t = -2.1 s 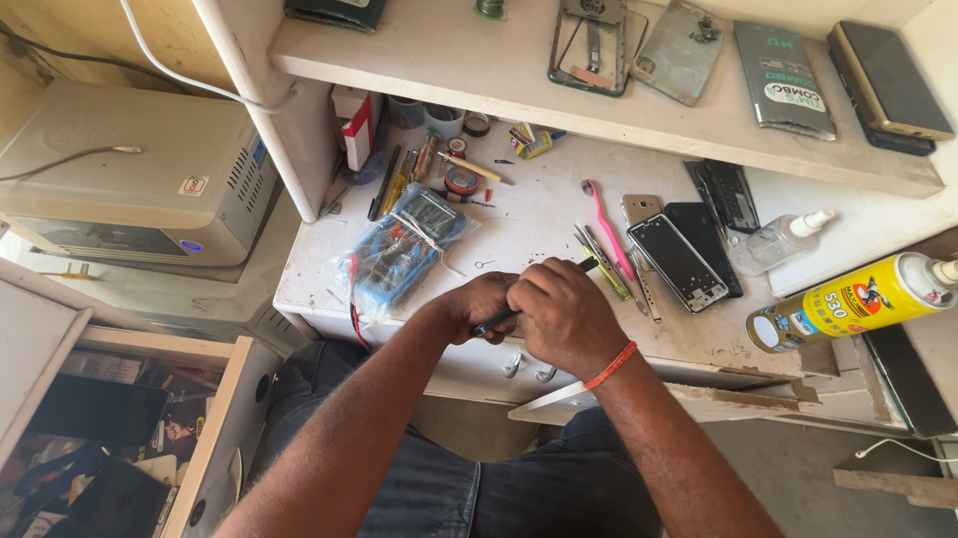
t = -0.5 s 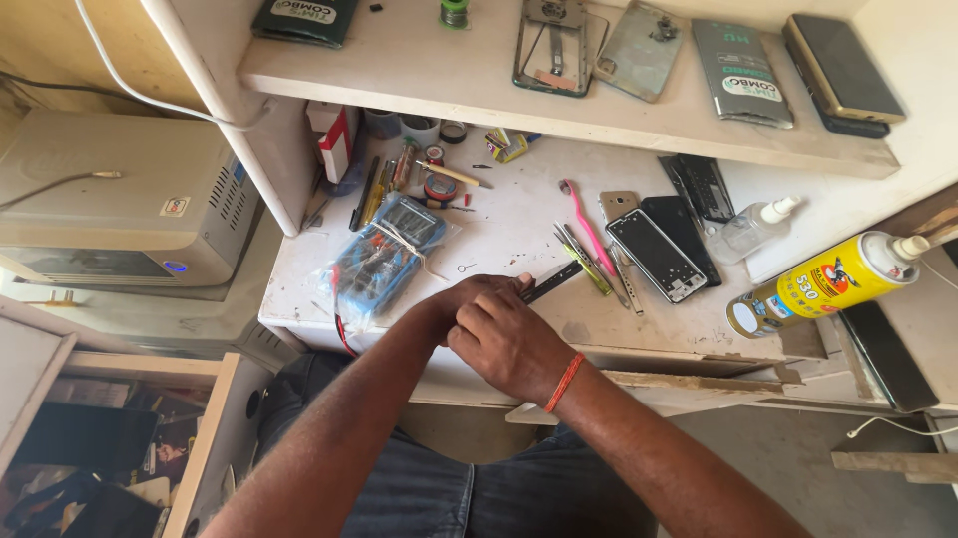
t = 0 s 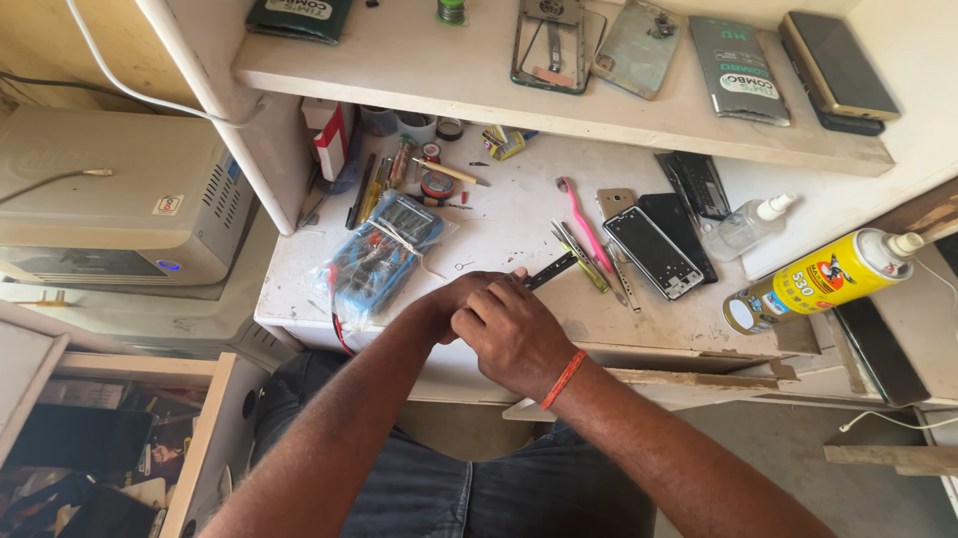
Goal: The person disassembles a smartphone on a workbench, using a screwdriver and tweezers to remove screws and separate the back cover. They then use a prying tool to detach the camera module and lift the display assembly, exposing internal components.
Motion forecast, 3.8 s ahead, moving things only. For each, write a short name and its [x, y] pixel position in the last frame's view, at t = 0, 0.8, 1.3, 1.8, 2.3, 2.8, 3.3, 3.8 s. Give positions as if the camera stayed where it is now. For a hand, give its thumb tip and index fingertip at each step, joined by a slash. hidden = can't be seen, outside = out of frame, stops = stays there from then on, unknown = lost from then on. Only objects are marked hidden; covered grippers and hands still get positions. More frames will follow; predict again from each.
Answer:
black smartphone body: [530, 284] [521, 266] [509, 294] [493, 289] [489, 283] stops
phone back cover with black inside: hidden hidden [514, 300] [500, 299] [498, 295] [509, 296] [527, 308] [555, 308]
left hand: [522, 277]/[527, 305] [518, 272]/[514, 301] [519, 269]/[510, 305] [500, 263]/[497, 302] [491, 256]/[497, 296] [487, 246]/[531, 289] [475, 246]/[515, 270] [464, 247]/[515, 264]
right hand: [481, 327]/[468, 324] [464, 328]/[459, 317] [539, 285]/[571, 256] [533, 279]/[552, 259] [538, 260]/[551, 255] [541, 247]/[546, 250] [559, 261]/[556, 257] [572, 288]/[592, 251]

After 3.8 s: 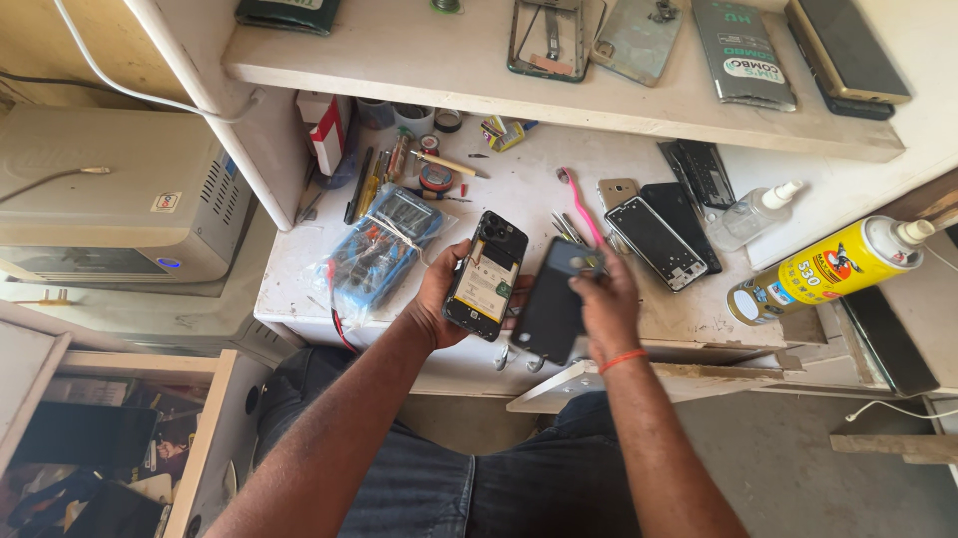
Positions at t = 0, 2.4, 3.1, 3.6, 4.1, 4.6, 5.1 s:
black smartphone body: [486, 276] [498, 278] [514, 286] [597, 293] [569, 329] [570, 328] [535, 294]
phone back cover with black inside: [557, 300] [624, 224] stops
left hand: [464, 241]/[516, 257] [480, 253]/[513, 266] [491, 259]/[512, 274] [479, 266]/[485, 261] [525, 309]/[530, 258] [524, 320]/[528, 266] [505, 335]/[503, 286]
right hand: [574, 280]/[595, 243] outside [538, 317]/[535, 319] [616, 307]/[610, 305] [592, 339]/[581, 335] [593, 337]/[582, 334] [547, 303]/[540, 307]

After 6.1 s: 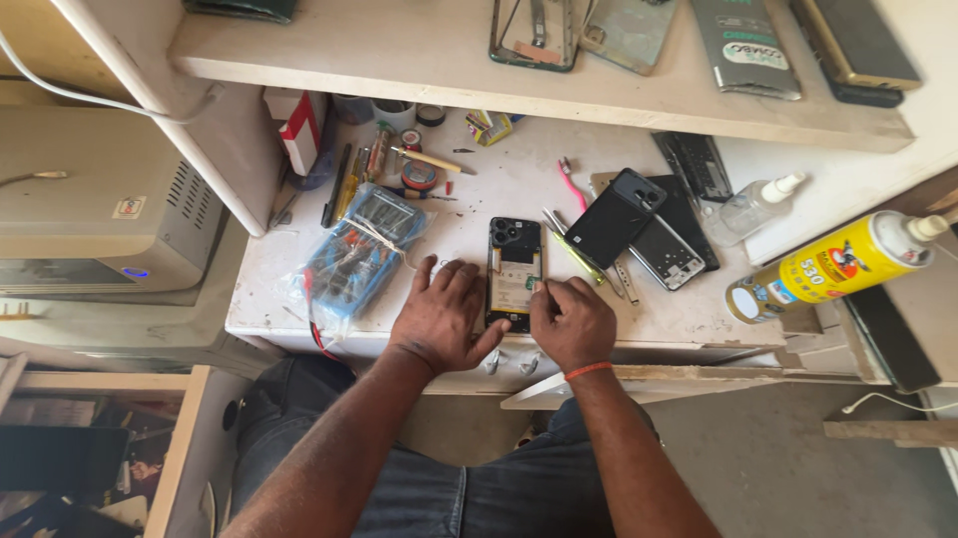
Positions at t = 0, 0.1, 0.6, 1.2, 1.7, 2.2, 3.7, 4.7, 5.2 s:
yellow-green screwdriver: [576, 256] [576, 256] [576, 256] [576, 256] [576, 256] [588, 252] [595, 258] [613, 278] [619, 266]
right hand: [540, 285]/[541, 289] [542, 287]/[542, 290] [544, 294]/[544, 293] [540, 296]/[540, 297] [545, 292]/[547, 281] [579, 278]/[589, 258] [578, 267]/[591, 259] [550, 285]/[578, 239] [560, 279]/[622, 233]

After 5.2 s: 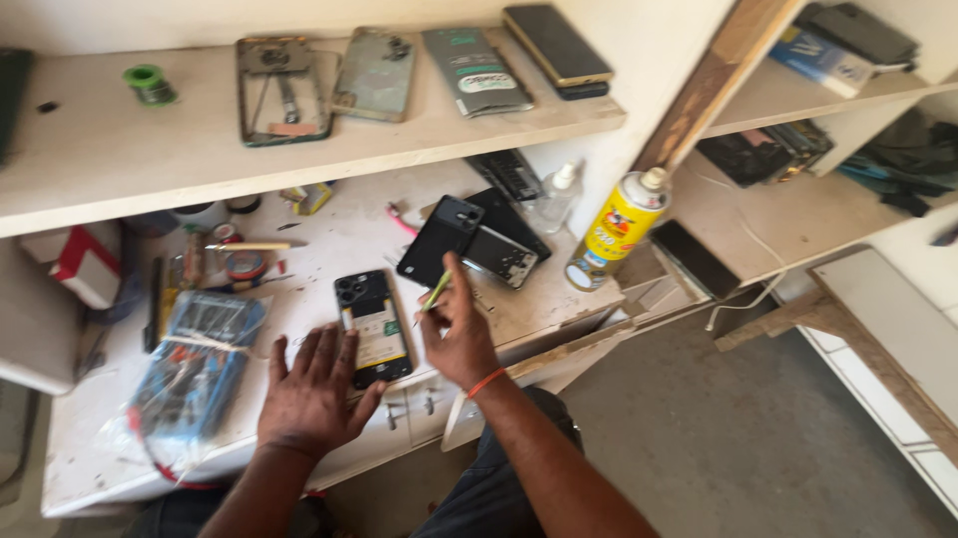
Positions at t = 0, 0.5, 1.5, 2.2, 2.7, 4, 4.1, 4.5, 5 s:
yellow-green screwdriver: [437, 290] [423, 258] [384, 264] [380, 263] [376, 265] [381, 260] [384, 257] [380, 256] [390, 261]
right hand: [421, 314]/[457, 254] [407, 282]/[446, 227] [384, 285]/[376, 233] [371, 282]/[367, 239] [379, 281]/[364, 243] [398, 264]/[369, 234] [393, 263]/[370, 234] [385, 266]/[367, 236] [380, 271]/[375, 238]

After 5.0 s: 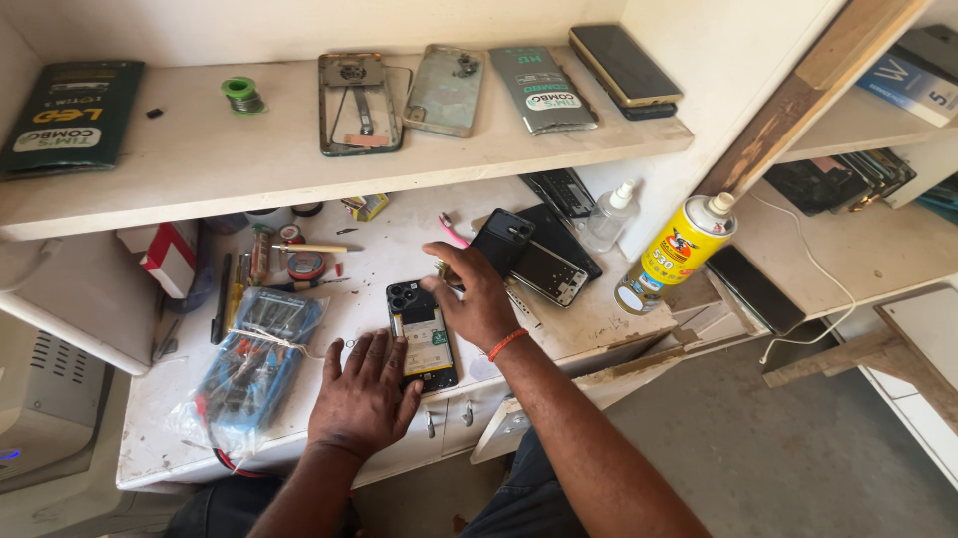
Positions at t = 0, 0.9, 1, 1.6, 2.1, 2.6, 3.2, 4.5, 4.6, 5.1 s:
yellow-green screwdriver: [443, 272] [441, 270] [444, 267] [449, 268] [446, 268] [442, 276] [434, 279] [424, 282] [431, 272] [426, 272]
right hand: [431, 280]/[428, 248] [436, 276]/[427, 235] [434, 275]/[426, 232] [447, 273]/[440, 230] [442, 275]/[438, 230] [443, 274]/[437, 236] [431, 274]/[421, 240] [431, 286]/[412, 245] [433, 283]/[418, 240] [425, 279]/[408, 244]

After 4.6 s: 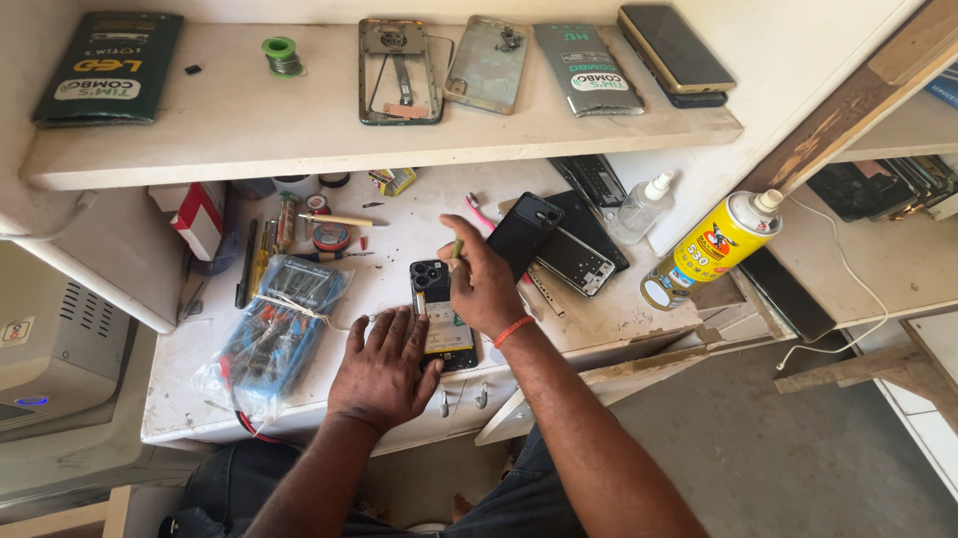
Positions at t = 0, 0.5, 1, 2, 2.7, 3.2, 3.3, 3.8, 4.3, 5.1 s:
yellow-green screwdriver: [455, 251] [451, 251] [454, 259] [459, 256] [461, 257] [462, 256] [461, 258] [462, 255] [470, 239] [458, 232]
right hand: [456, 263]/[445, 218] [450, 258]/[436, 221] [456, 248]/[444, 213] [464, 250]/[454, 208] [464, 252]/[461, 208] [464, 249]/[457, 208] [458, 255]/[457, 213] [458, 260]/[460, 210] [468, 243]/[475, 196] [452, 241]/[446, 198]

